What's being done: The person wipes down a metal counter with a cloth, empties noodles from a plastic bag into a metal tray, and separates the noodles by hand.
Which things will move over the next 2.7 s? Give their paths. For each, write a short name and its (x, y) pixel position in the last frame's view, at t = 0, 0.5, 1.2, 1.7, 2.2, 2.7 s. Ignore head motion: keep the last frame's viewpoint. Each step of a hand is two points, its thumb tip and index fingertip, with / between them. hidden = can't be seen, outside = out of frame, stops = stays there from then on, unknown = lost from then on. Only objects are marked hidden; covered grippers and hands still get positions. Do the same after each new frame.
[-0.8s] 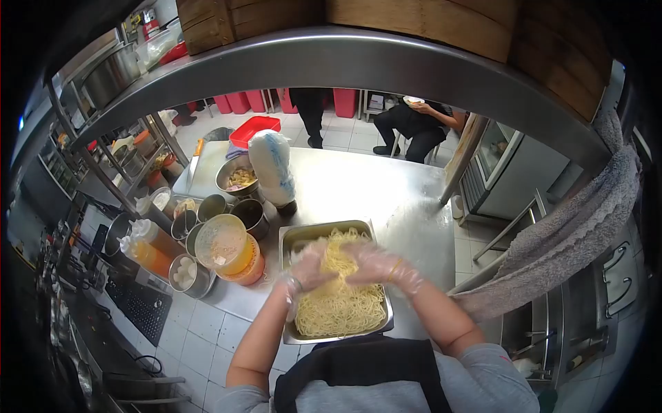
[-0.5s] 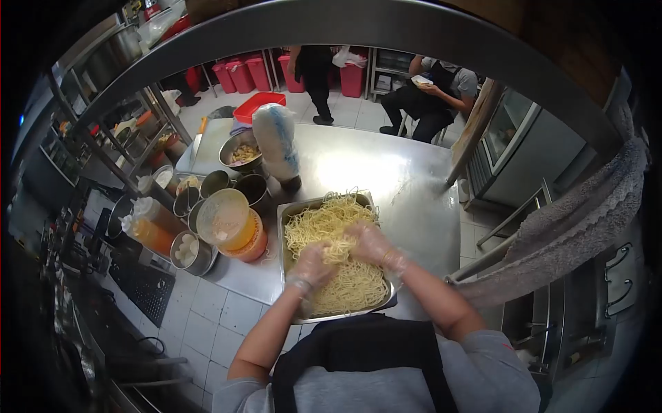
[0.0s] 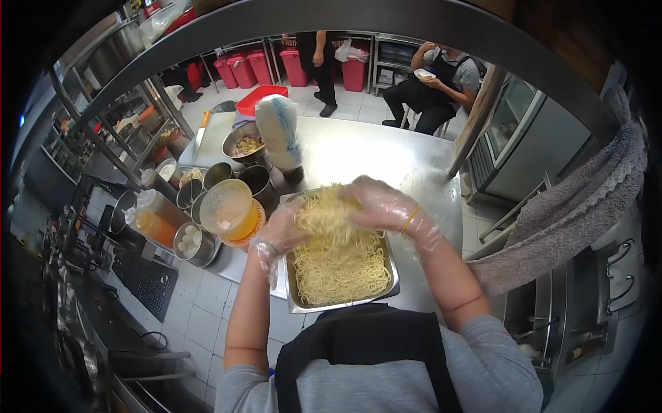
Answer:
bunch of yellow noodles: (336, 246) (338, 248) (338, 250) (347, 253) (349, 257) (344, 256)
left hand: (312, 232)/(306, 201) (326, 254)/(323, 238) (312, 255)/(303, 231) (294, 254)/(290, 239) (278, 259)/(279, 258) (325, 256)/(321, 235)
right hand: (355, 217)/(344, 194) (357, 237)/(349, 220) (341, 212)/(339, 206) (336, 217)/(333, 197) (356, 244)/(343, 234) (348, 235)/(338, 216)

